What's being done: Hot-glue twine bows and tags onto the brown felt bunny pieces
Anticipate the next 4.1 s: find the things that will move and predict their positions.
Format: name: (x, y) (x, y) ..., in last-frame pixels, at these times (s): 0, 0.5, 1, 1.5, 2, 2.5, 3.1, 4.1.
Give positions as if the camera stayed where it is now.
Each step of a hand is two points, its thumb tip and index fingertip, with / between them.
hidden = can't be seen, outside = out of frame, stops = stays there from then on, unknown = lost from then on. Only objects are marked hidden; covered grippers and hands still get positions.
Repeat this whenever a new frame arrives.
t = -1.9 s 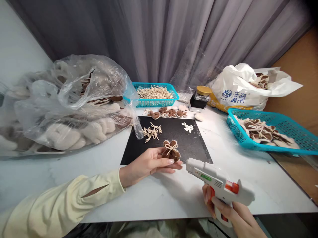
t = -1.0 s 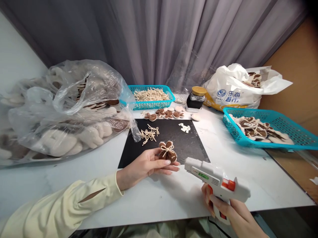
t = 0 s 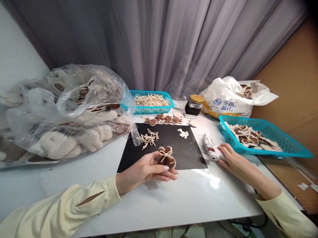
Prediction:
brown felt bunny with twine bow: (166, 157) (165, 157) (164, 157) (164, 156) (166, 161) (166, 160) (168, 163) (170, 165)
small white tag: hidden hidden (185, 135) (182, 154) (175, 171) hidden hidden (176, 172)
left hand: (170, 166)/(172, 161) (169, 165)/(171, 161) (169, 166)/(171, 162) (169, 165)/(173, 162) (171, 171)/(177, 170) (170, 170)/(177, 167) (171, 175)/(180, 173) (174, 175)/(177, 170)
right hand: (217, 159)/(217, 153) (184, 135)/(183, 133) (184, 135)/(186, 136) (189, 156)/(182, 156) (180, 178)/(174, 170) (175, 176)/(171, 166) (178, 171)/(171, 173) (181, 172)/(185, 179)

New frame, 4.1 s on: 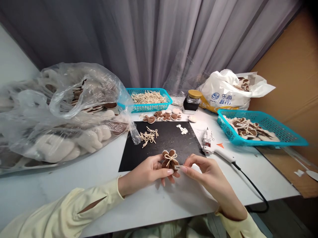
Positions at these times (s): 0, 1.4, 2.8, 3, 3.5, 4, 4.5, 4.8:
brown felt bunny with twine bow: (170, 161) (171, 161) (170, 160) (170, 161) (170, 160) (170, 161) (169, 162) (168, 170)
left hand: (176, 170)/(178, 165) (176, 168)/(179, 167) (178, 168)/(177, 169) (178, 169)/(178, 173) (178, 166)/(178, 167) (178, 167)/(177, 167) (176, 172)/(176, 166) (169, 172)/(175, 168)
right hand: (182, 167)/(186, 173) (180, 169)/(187, 163) (182, 168)/(185, 162) (181, 167)/(185, 162) (183, 164)/(186, 162) (183, 168)/(189, 164) (182, 168)/(186, 161) (187, 169)/(184, 158)

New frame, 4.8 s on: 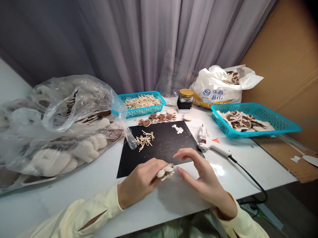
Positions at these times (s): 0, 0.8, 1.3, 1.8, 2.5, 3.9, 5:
brown felt bunny with twine bow: (165, 172) (166, 175) (167, 163) (210, 140) (255, 117) stops
left hand: (165, 174)/(171, 169) (161, 171)/(172, 167) (158, 163)/(166, 155) (154, 152)/(154, 155) (149, 141)/(146, 132) (172, 137)/(170, 137) (211, 181)/(247, 171)
right hand: (181, 169)/(177, 159) (173, 181)/(167, 175) (183, 167)/(176, 167) unknown

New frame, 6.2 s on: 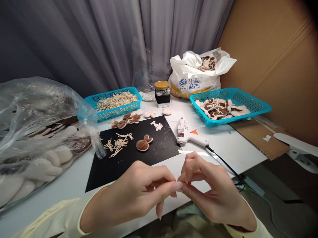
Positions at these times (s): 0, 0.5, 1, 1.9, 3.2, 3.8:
left hand: (177, 188)/(177, 199) (174, 180)/(179, 194) (180, 184)/(177, 192) (172, 181)/(175, 192) (168, 191)/(168, 201) (171, 204)/(166, 224)
right hand: (182, 186)/(191, 187) (179, 182)/(195, 182) (182, 178)/(190, 184) (179, 187)/(194, 188) (172, 211)/(184, 186) (170, 212)/(175, 187)

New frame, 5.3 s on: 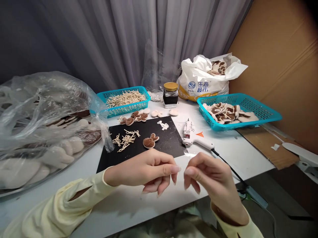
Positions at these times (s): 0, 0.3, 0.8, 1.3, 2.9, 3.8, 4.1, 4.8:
left hand: (180, 167)/(175, 184) (177, 157)/(179, 177) (177, 174)/(186, 186) (175, 195)/(180, 205) (175, 218)/(194, 215) outside outside (154, 144)/(147, 144)
right hand: (185, 169)/(190, 178) (184, 165)/(183, 173) (186, 162)/(187, 173) (173, 185)/(177, 188) (183, 222)/(162, 191) (151, 207)/(155, 214) (148, 207)/(160, 210) (255, 150)/(251, 131)

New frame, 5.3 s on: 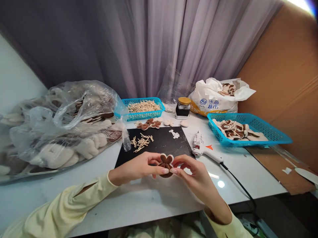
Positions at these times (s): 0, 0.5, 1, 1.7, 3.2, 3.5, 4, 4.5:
plain brown felt bunny: (166, 165) (165, 170) (165, 169) (165, 182) (161, 184) (162, 180) (167, 179) (166, 179)
left hand: (169, 170)/(172, 167) (168, 172)/(170, 172) (168, 174)/(170, 170) (164, 189)/(157, 191) (161, 183)/(162, 194) (163, 182)/(162, 195) (165, 179)/(159, 190) (166, 172)/(168, 189)
right hand: (172, 168)/(171, 166) (176, 167)/(175, 172) (174, 175)/(177, 180) (170, 175)/(169, 184) (175, 182)/(161, 187) (178, 180)/(165, 189) (170, 172)/(174, 178) (172, 170)/(173, 177)

